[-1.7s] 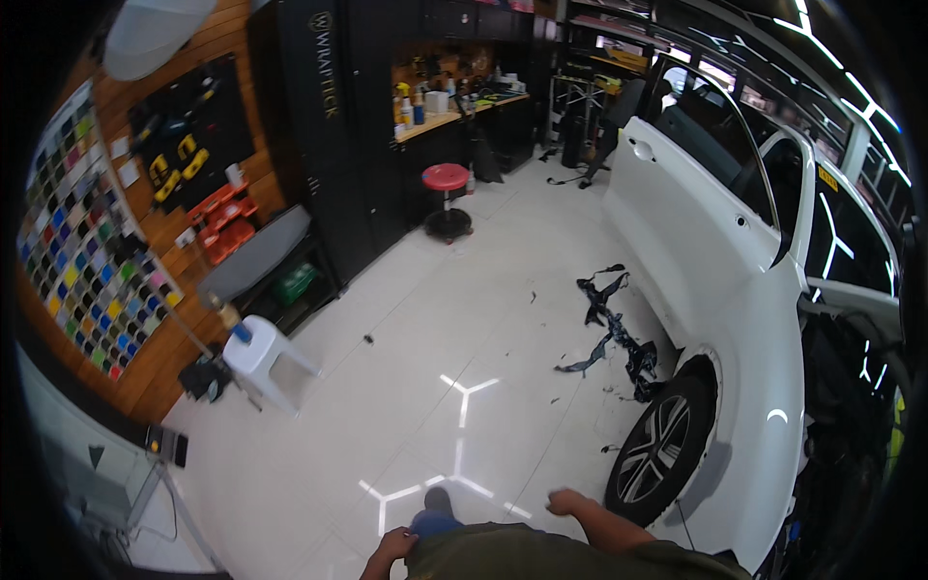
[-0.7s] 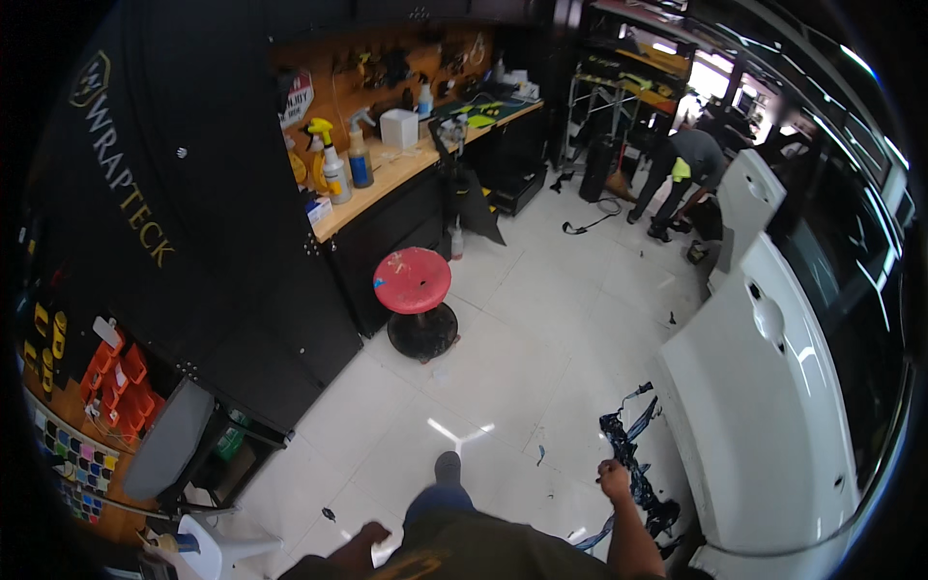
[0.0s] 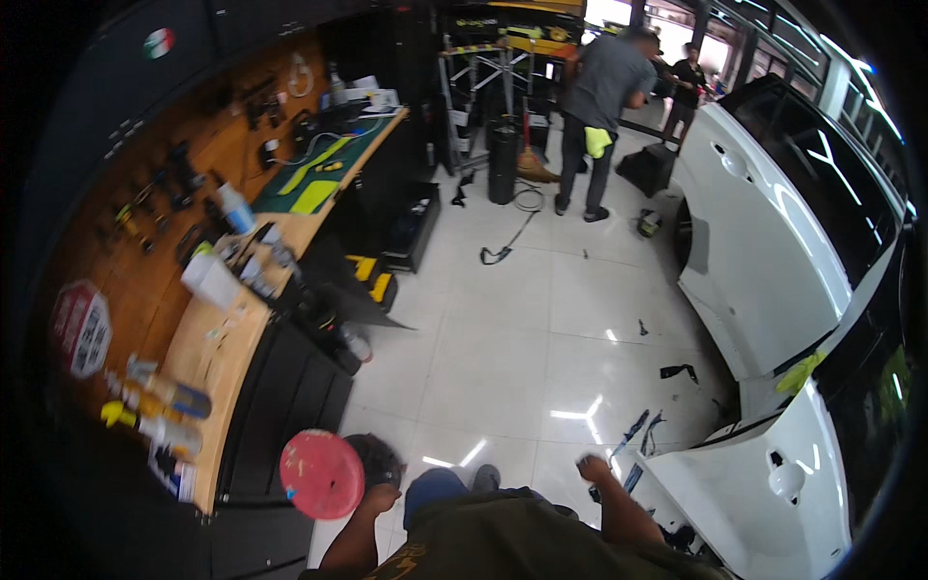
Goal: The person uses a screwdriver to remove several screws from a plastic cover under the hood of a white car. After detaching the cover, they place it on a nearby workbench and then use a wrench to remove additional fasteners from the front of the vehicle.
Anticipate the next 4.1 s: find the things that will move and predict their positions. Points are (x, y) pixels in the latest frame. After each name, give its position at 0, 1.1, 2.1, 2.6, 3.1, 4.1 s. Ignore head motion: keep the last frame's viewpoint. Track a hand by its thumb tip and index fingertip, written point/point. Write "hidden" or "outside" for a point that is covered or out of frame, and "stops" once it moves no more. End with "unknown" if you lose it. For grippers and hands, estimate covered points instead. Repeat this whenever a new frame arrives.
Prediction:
left hand: (403, 490)/(401, 495) (525, 205)/(523, 209) (566, 147)/(564, 152) (544, 166)/(543, 169) (599, 124)/(597, 126) (678, 92)/(679, 90)
right hand: (579, 469)/(583, 465) (623, 269)/(623, 274) (624, 145)/(625, 150) (620, 168)/(623, 173) (660, 163)/(661, 169) (663, 142)/(664, 147)

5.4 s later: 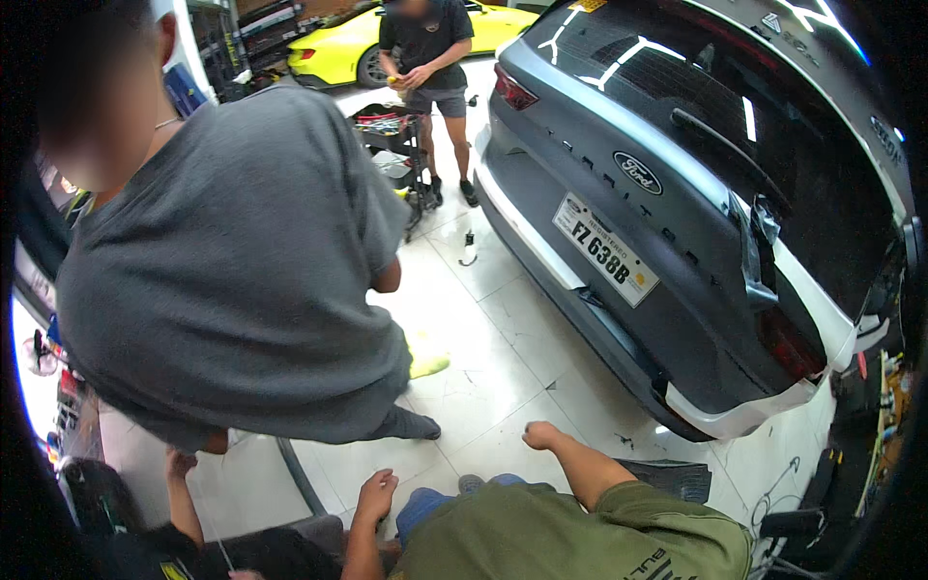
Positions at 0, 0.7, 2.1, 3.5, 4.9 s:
left hand: (395, 482)/(390, 476) (373, 315)/(369, 311) (340, 128)/(341, 124) (310, 141)/(313, 142) (394, 103)/(392, 105)
right hand: (523, 438)/(529, 436) (504, 309)/(511, 311) (401, 150)/(410, 151) (383, 125)/(386, 127) (385, 96)/(383, 101)

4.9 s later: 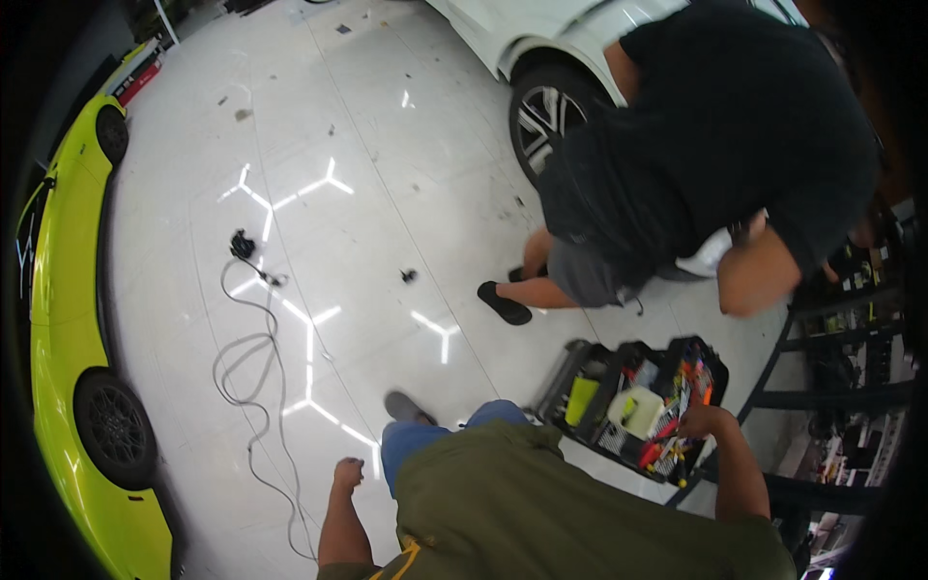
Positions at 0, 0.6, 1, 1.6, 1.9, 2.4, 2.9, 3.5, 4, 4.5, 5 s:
metal socket wrench: (673, 431) (306, 105) (346, 119) (276, 38) (252, 10) (271, 29) outside hidden hidden hidden hidden
left hand: (361, 461)/(361, 463) (237, 235)/(241, 241) (216, 232)/(216, 240) (189, 82)/(190, 89) (189, 104)/(190, 106) (194, 55)/(193, 58) (226, 22)/(231, 20) outside outside outside outside
right hand: (679, 438)/(686, 434) (305, 106)/(311, 111) (341, 118)/(348, 123) (268, 37)/(275, 39) (249, 8)/(253, 10) (267, 28)/(272, 31) outside outside outside outside outside

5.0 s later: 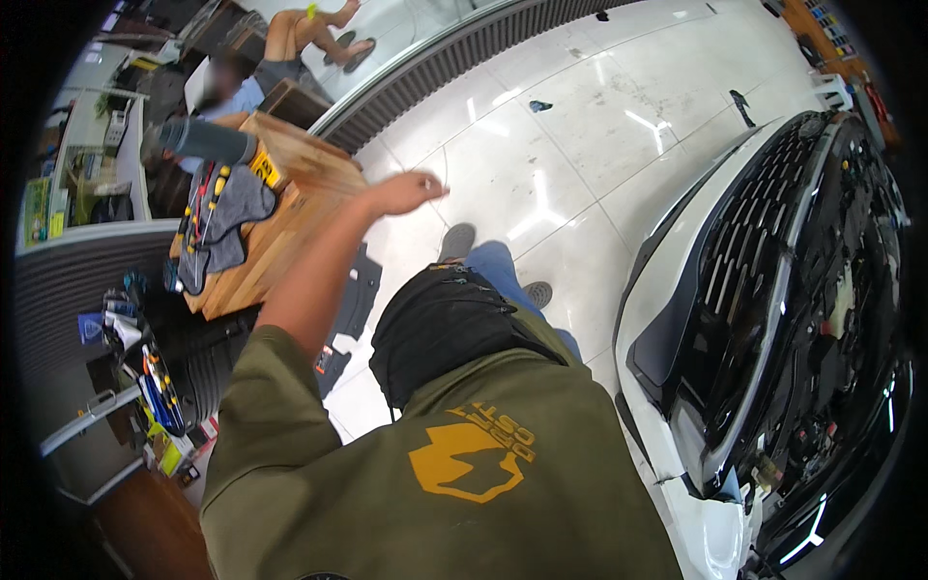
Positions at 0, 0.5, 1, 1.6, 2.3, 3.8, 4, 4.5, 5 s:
metal socket wrench: hidden (703, 365) (796, 495) (817, 449) (762, 550) (832, 281) stops
left hand: (448, 190)/(437, 192) (465, 191)/(464, 204) (633, 113)/(624, 115) (807, 314)/(809, 314) (742, 468)/(766, 461) (811, 276)/(808, 272) (806, 275)/(804, 271) (801, 276)/(800, 267) (795, 278)/(792, 269)
right hand: (579, 384)/(576, 380) (715, 349)/(702, 355) (801, 493)/(804, 486) (820, 443)/(815, 444) (756, 574)/(752, 569) (832, 281)/(833, 280) (831, 281)/(833, 280) (827, 284)/(828, 284) (825, 282)/(824, 289)

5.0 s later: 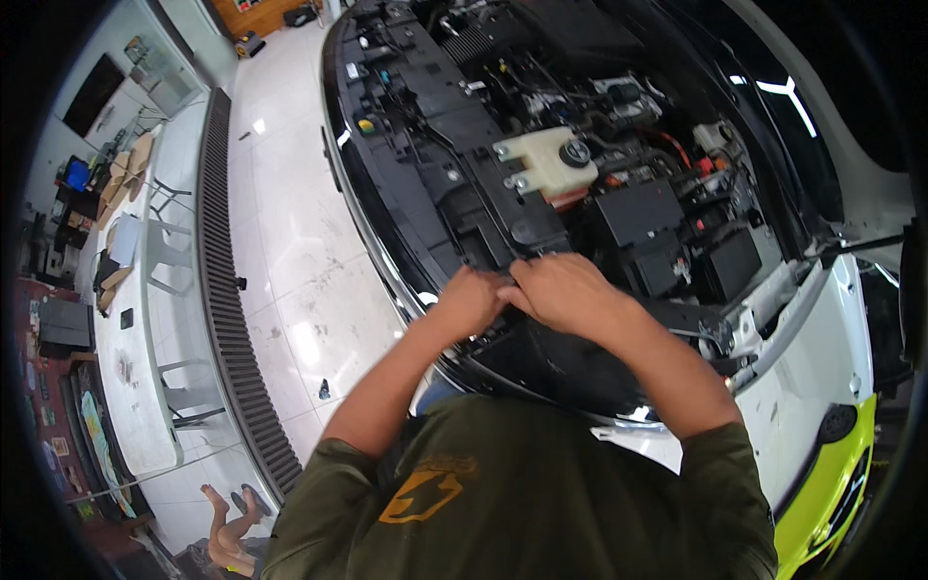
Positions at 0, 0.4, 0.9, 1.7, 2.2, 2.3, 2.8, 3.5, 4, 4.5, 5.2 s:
metal socket wrench: (512, 278) hidden hidden (604, 317) (491, 436) (491, 448) (392, 482) (352, 534) (380, 517) (362, 518) (357, 519)
left hand: (508, 301)/(497, 297) (515, 293)/(508, 284) (522, 296)/(518, 279) (485, 330)/(488, 290) (482, 312)/(478, 289) (492, 303)/(485, 291) (493, 304)/(502, 284) (449, 317)/(472, 279) (372, 356)/(380, 335) (308, 386)/(313, 367) (358, 370)/(366, 355)
right hand: (515, 291)/(527, 278) (499, 266)/(517, 260) (516, 254)/(531, 256) (625, 258)/(620, 255) (482, 426)/(472, 403) (482, 434)/(474, 411) (393, 473)/(408, 456) (336, 532)/(354, 527) (368, 521)/(381, 516) (347, 514)/(349, 519) (352, 516)/(350, 517)

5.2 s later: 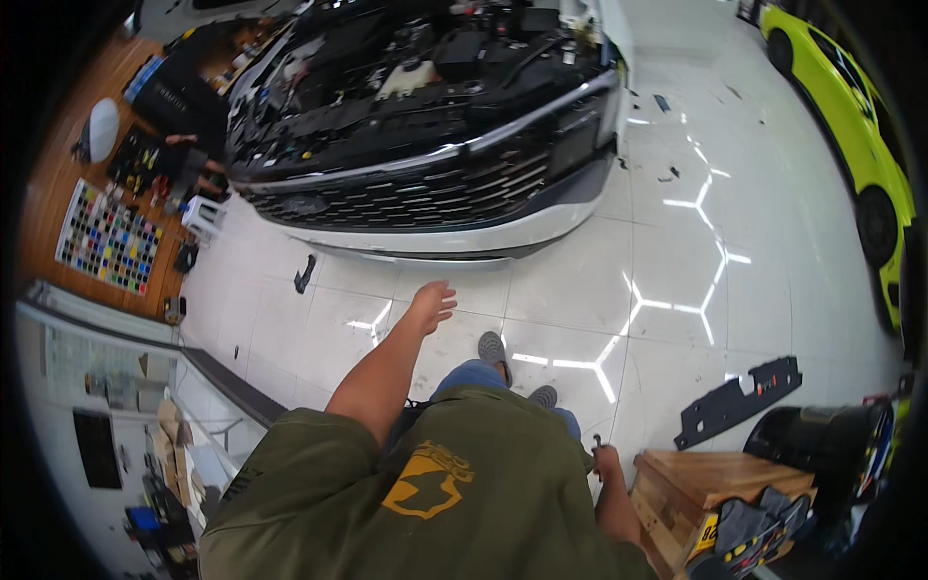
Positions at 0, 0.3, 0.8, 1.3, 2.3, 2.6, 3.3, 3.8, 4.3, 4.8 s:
metal socket wrench: (597, 451) (614, 454) (612, 393) (561, 217) (456, 98) (428, 128) (439, 130) (385, 78) (345, 101) (360, 100)
left hand: (446, 280)/(443, 281) (398, 235)/(412, 244) (384, 221)/(414, 228) (372, 224)/(393, 219) (380, 222)/(393, 210) (391, 211)/(393, 204) (371, 225)/(390, 227) (309, 177)/(309, 171) (311, 175)/(318, 168) (303, 176)/(305, 169)
right hand: (590, 453)/(592, 458) (610, 451)/(609, 455) (607, 393)/(606, 399) (554, 220)/(554, 225) (454, 99)/(457, 103) (424, 131)/(429, 127) (435, 134)/(444, 130) (380, 73)/(387, 70) (354, 75)/(352, 82) (372, 75)/(369, 86)

